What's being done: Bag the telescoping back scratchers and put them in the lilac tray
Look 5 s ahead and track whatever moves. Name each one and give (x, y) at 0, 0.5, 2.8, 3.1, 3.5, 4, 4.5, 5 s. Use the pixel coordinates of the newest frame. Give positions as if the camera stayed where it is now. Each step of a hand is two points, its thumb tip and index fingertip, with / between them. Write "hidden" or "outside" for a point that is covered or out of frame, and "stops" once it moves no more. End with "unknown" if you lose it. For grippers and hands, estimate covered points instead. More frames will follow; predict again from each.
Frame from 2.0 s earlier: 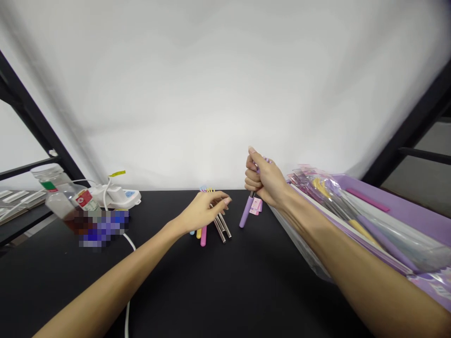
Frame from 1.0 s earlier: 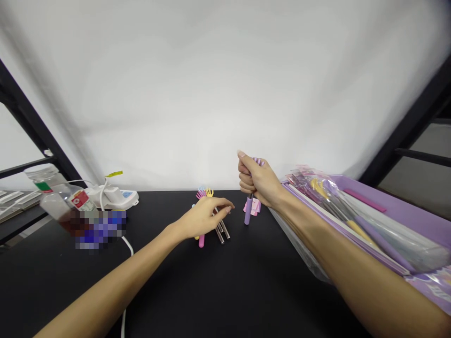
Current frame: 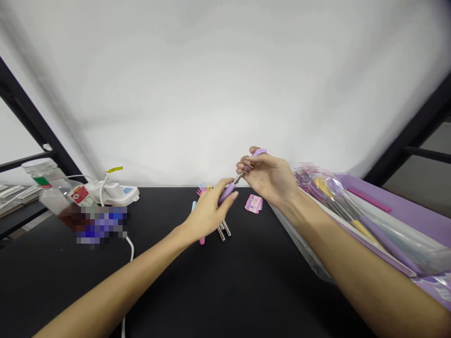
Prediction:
purple telescoping back scratcher: (242, 175) (234, 191) (223, 182) (224, 183) (220, 187) (226, 186) (224, 191) (227, 192)
left hand: (236, 193)/(237, 184) (227, 195)/(227, 193) (219, 182)/(215, 185) (227, 185)/(218, 187) (224, 189)/(213, 190) (227, 191)/(218, 189) (223, 195)/(221, 194) (226, 197)/(228, 193)
right hand: (247, 157)/(256, 154) (239, 194)/(242, 200) (300, 187)/(311, 192) (280, 183)/(287, 188) (256, 168)/(262, 188) (232, 165)/(238, 189) (245, 186)/(246, 190) (244, 198)/(238, 190)

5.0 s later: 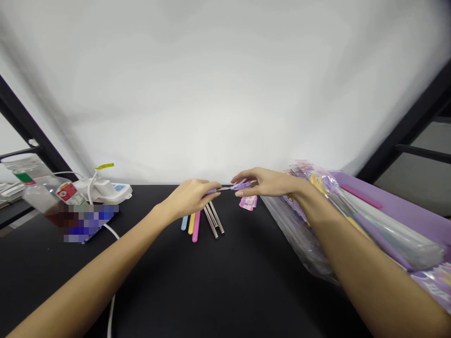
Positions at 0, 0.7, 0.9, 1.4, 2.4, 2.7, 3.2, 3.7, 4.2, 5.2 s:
purple telescoping back scratcher: (220, 189) (224, 175) (238, 170) (249, 171) (230, 181) (220, 185) (224, 180) (232, 178) (228, 188) (219, 171)
clear plastic sleeve bag: hidden hidden hidden hidden hidden hidden hidden hidden (288, 222) (231, 214)
left hand: (219, 194)/(221, 191) (193, 185)/(197, 182) (177, 181)/(177, 182) (190, 181)/(189, 181) (200, 188)/(199, 186) (194, 189)/(196, 186) (210, 185)/(207, 185) (212, 187)/(207, 185) (207, 199)/(208, 197) (212, 184)/(217, 200)
right hand: (237, 195)/(231, 187) (277, 146)/(276, 157) (324, 140)/(306, 157) (344, 145)/(323, 159) (274, 160)/(266, 169) (299, 159)/(285, 166) (289, 158)/(273, 166) (263, 163)/(254, 171) (274, 208)/(268, 202) (239, 185)/(234, 185)

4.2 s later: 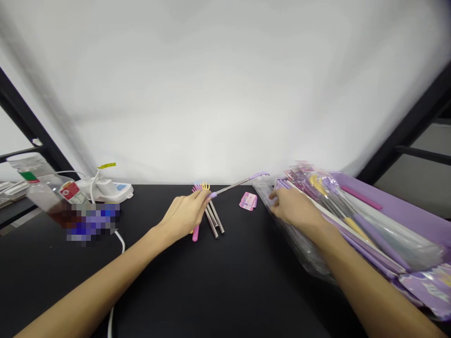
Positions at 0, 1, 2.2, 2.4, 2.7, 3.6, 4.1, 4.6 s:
purple telescoping back scratcher: (229, 188) (220, 171) (246, 179) (252, 165) (267, 162) (255, 165) (240, 175) (230, 193)
clear plastic sleeve bag: (289, 223) (232, 214) (209, 224) (208, 216) (202, 211) (208, 216) (196, 209) (191, 200)
left hand: (208, 199)/(209, 197) (213, 184)/(219, 199) (221, 194)/(217, 213) (213, 183)/(214, 199) (209, 186)/(206, 193) (213, 192)/(210, 196) (215, 194)/(217, 194) (204, 199)/(199, 195)
right hand: (275, 209)/(269, 203) (241, 185)/(235, 185) (274, 160)/(275, 168) (291, 133)/(288, 141) (291, 111)/(299, 123) (242, 120)/(272, 137) (270, 120)/(278, 146) (255, 170)/(272, 192)

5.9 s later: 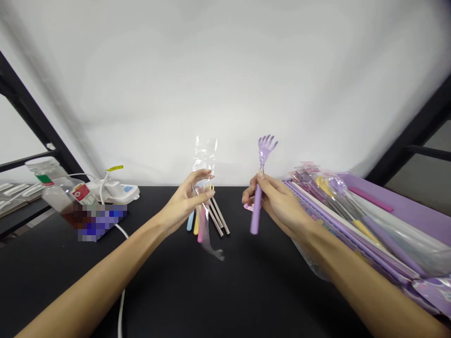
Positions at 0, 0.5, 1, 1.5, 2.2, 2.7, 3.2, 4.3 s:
purple telescoping back scratcher: (261, 183) (245, 199) (248, 191) (241, 206) (228, 206) (210, 197) (208, 185) (228, 227)
clear plastic sleeve bag: (204, 195) (216, 209) (208, 195) (184, 189) (212, 196) (210, 197) (212, 190) (230, 229)
left hand: (214, 192)/(214, 175) (210, 185)/(205, 180) (216, 197)/(215, 188) (203, 186)/(200, 182) (215, 194)/(214, 190) (221, 196)/(220, 193) (225, 200)/(219, 194) (218, 197)/(211, 177)
right hand: (254, 172)/(251, 190) (226, 212)/(238, 205) (245, 202)/(240, 193) (245, 212)/(242, 213) (239, 222)/(244, 215) (235, 224)/(237, 223) (247, 222)/(236, 217) (231, 227)/(231, 222)

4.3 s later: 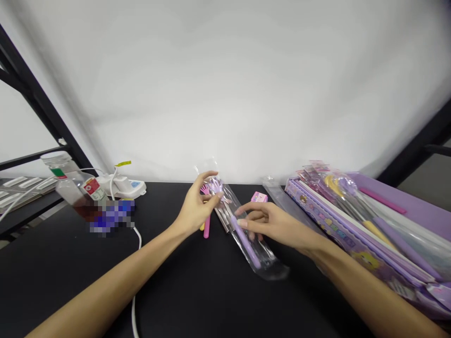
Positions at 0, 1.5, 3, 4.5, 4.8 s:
purple telescoping back scratcher: (234, 223) (250, 265) (247, 269) (238, 271) (239, 272)
clear plastic sleeve bag: (237, 225) (251, 263) (247, 261) (241, 264) (241, 265)
small pink label card: hidden (259, 199) (237, 182) (237, 196) (237, 199)
left hand: (225, 193)/(217, 174) (243, 223)/(230, 176) (245, 226)/(223, 176) stops
right hand: (238, 224)/(237, 219) (254, 203)/(252, 192) (243, 181)/(234, 177) (239, 191)/(233, 191) (236, 197)/(237, 193)

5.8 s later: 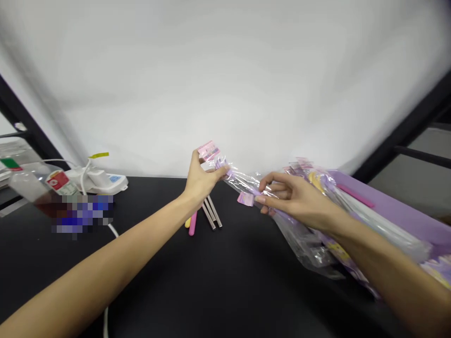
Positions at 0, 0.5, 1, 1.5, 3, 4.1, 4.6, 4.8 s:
purple telescoping back scratcher: (257, 191) (353, 202) (365, 212) (358, 210) (358, 210) hidden hidden hidden
clear plastic sleeve bag: (257, 191) (353, 202) (365, 212) (358, 210) (358, 210) hidden hidden hidden
small pink label card: (208, 151) (313, 149) (310, 166) hidden hidden hidden hidden hidden
yellow handle grip: (188, 221) (188, 221) (188, 221) (188, 221) (190, 204) (195, 197) (199, 198) (201, 196)
metal scratcher rod with yellow claw: (213, 207) (213, 207) (213, 207) (213, 207) (225, 205) (262, 190) (260, 192) (264, 190)
left hand: (233, 164)/(214, 148) (338, 219)/(338, 195) (344, 218)/(343, 198) (339, 213)/(338, 194) (192, 210)/(186, 212) (196, 200)/(206, 191) (203, 200)/(208, 192) (209, 199)/(212, 193)
right hand: (255, 200)/(261, 193) (351, 200)/(359, 199) (360, 209)/(359, 204) (344, 201)/(344, 202) (224, 209)/(222, 196) (262, 172)/(255, 188) (256, 178)/(250, 199) (259, 176)/(249, 200)

